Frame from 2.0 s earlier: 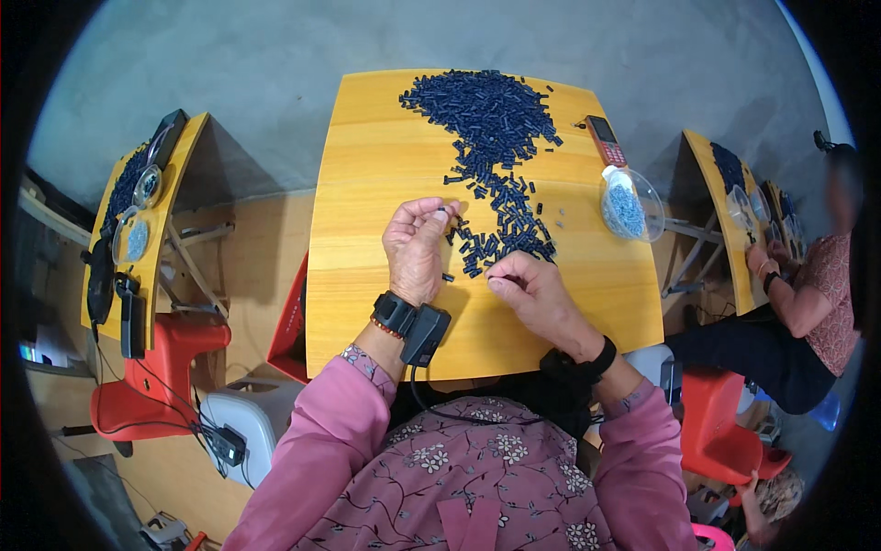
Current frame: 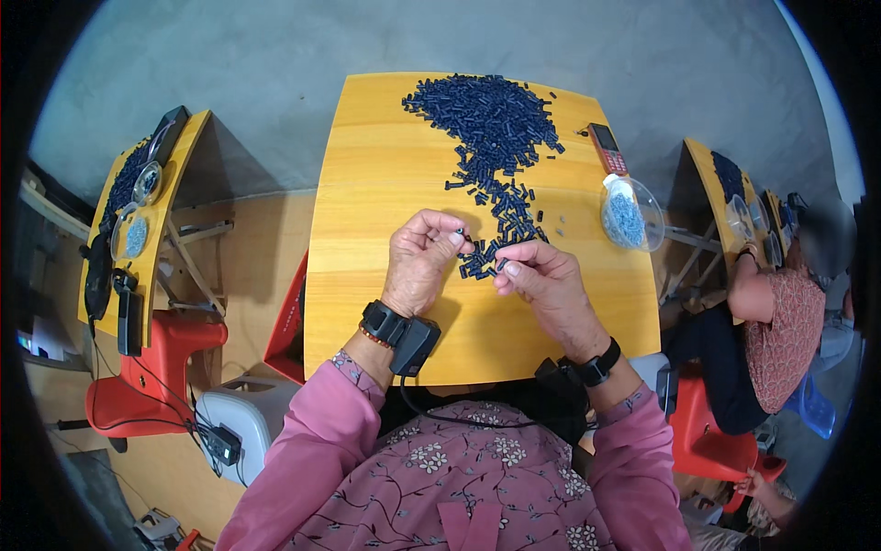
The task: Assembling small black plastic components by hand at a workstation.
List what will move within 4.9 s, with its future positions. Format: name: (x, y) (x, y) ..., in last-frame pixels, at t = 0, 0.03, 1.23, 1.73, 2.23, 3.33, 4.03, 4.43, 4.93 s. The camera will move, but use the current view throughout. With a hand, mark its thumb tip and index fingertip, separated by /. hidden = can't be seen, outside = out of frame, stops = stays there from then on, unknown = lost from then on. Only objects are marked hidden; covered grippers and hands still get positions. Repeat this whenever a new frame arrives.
small black plastic tube: (461, 233) (462, 234) (478, 246) (477, 249) (480, 255) (482, 249) (483, 248) (484, 248) (477, 242)
left hand: (460, 235)/(457, 225) (461, 237)/(459, 226) (473, 249)/(467, 245) (474, 254)/(465, 251) (477, 260)/(468, 257) (475, 252)/(477, 249) (479, 256)/(480, 253) (480, 252)/(481, 253) (470, 248)/(474, 245)
right hand: (509, 268)/(501, 255) (509, 267)/(500, 255) (492, 241)/(484, 236) (489, 247)/(483, 241) (490, 259)/(484, 250) (483, 264)/(483, 236) (495, 247)/(489, 241) (494, 250)/(489, 242) (473, 265)/(476, 232)

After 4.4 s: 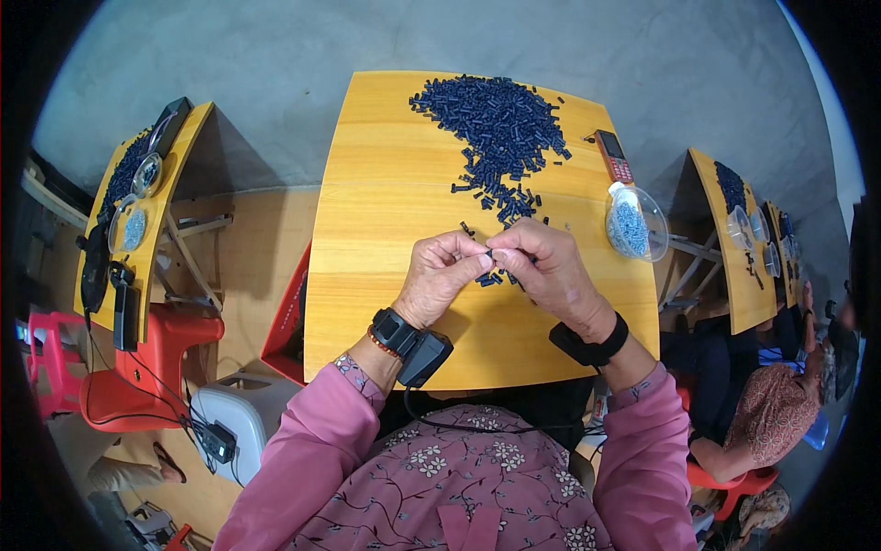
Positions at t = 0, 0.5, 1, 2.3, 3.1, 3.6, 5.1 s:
small black plastic tube: (490, 253) (483, 247) (484, 250) hidden hidden (460, 220) (378, 225)
thin metal pin tool: hidden hidden hidden hidden hidden (498, 257) (509, 320)
left hand: (485, 258)/(487, 258) (476, 253)/(480, 250) (479, 254)/(480, 256) (479, 254)/(483, 254) (481, 257)/(482, 267) (456, 226)/(463, 230) (376, 233)/(382, 234)
right hand: (501, 256)/(496, 247) (479, 270)/(483, 237) (481, 269)/(494, 255) (479, 267)/(487, 250) (484, 278)/(499, 262) (501, 268)/(505, 249) (511, 326)/(507, 311)

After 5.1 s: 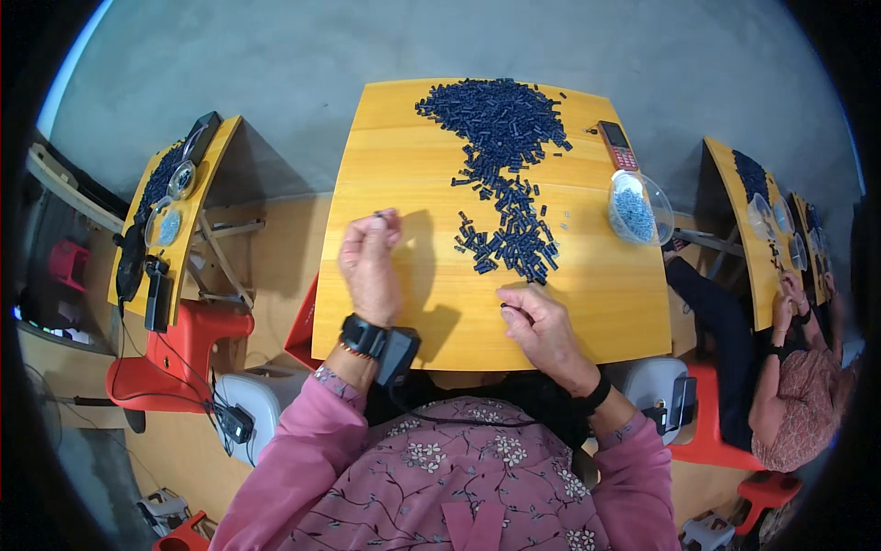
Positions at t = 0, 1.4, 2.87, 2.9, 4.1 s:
small black plastic tube: (379, 215) (493, 294) (476, 247) (476, 247) (486, 254)
thin metal pin tool: (507, 306) hidden hidden hidden (497, 254)
left hand: (376, 222)/(382, 223) (484, 299)/(488, 292) (471, 248)/(473, 241) (470, 247)/(472, 241) (481, 257)/(484, 249)
right hand: (508, 311)/(504, 297) (504, 298)/(495, 290) (554, 229)/(554, 230) (554, 228)/(554, 230) (505, 255)/(501, 249)

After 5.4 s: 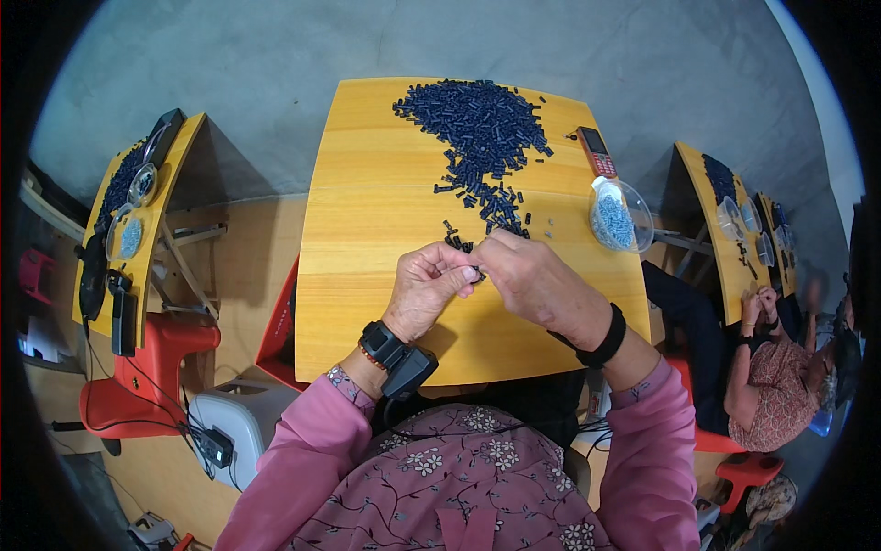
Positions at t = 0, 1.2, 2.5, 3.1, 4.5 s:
small black plastic tube: (476, 270) (454, 245) (443, 241) (459, 254) (468, 260)
left hand: (469, 270)/(470, 266) (449, 252)/(452, 237) (441, 244)/(442, 233) (452, 256)/(455, 247) (462, 263)/(464, 259)
right hand: (493, 272)/(486, 266) (491, 273)/(484, 260) (484, 274)/(482, 267) (492, 265)/(488, 250) (484, 254)/(481, 247)

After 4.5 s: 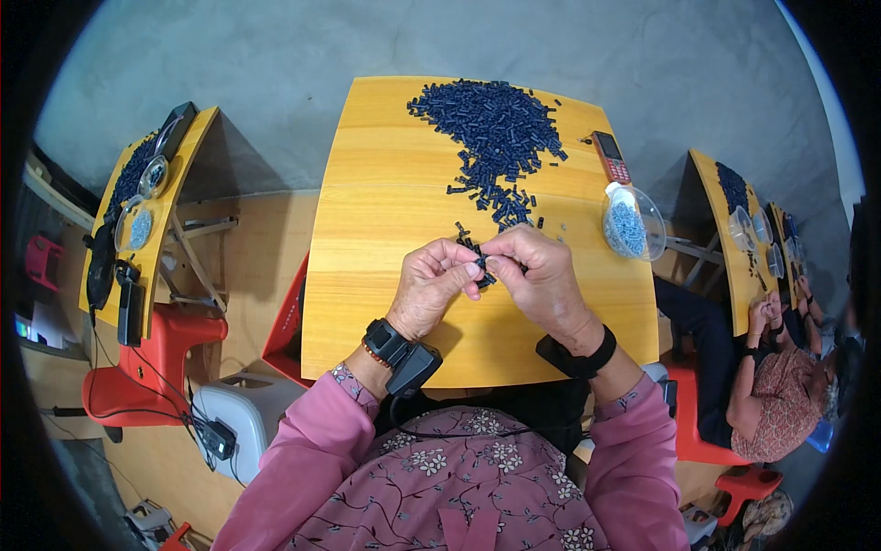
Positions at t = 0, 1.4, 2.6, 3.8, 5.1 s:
small black plastic tube: (479, 263) (484, 266) (480, 267) (256, 293) hidden
left hand: (473, 265)/(475, 261) (474, 269)/(481, 271) (474, 273)/(477, 275) (262, 301)/(252, 297) (455, 264)/(456, 258)
right hand: (496, 257)/(493, 251) (480, 280)/(484, 256) (477, 288)/(492, 274) (527, 325)/(527, 318) (528, 326)/(529, 318)

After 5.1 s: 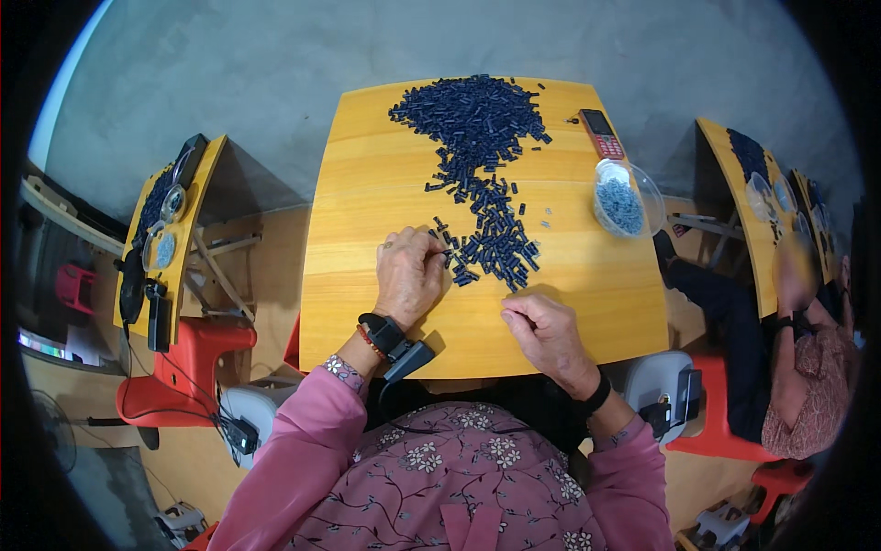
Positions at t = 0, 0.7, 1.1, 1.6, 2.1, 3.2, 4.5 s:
small black plastic tube: (446, 252) (420, 235) (412, 234) (407, 230) (414, 233) (421, 236) (422, 236)
thin metal pin tool: (508, 309) (508, 307) (522, 287) (555, 226) (552, 220) hidden (542, 236)
left hand: (438, 258)/(437, 252) (418, 241)/(421, 233) (411, 238)/(411, 231) (405, 234)/(407, 224) (412, 236)/(418, 228) (417, 241)/(422, 234) (419, 240)/(424, 234)
right hand: (510, 315)/(511, 307) (509, 313)/(511, 308) (520, 300)/(518, 298) (560, 231)/(560, 222) (550, 225)/(553, 228) (537, 215)/(541, 212) (551, 239)/(550, 234)

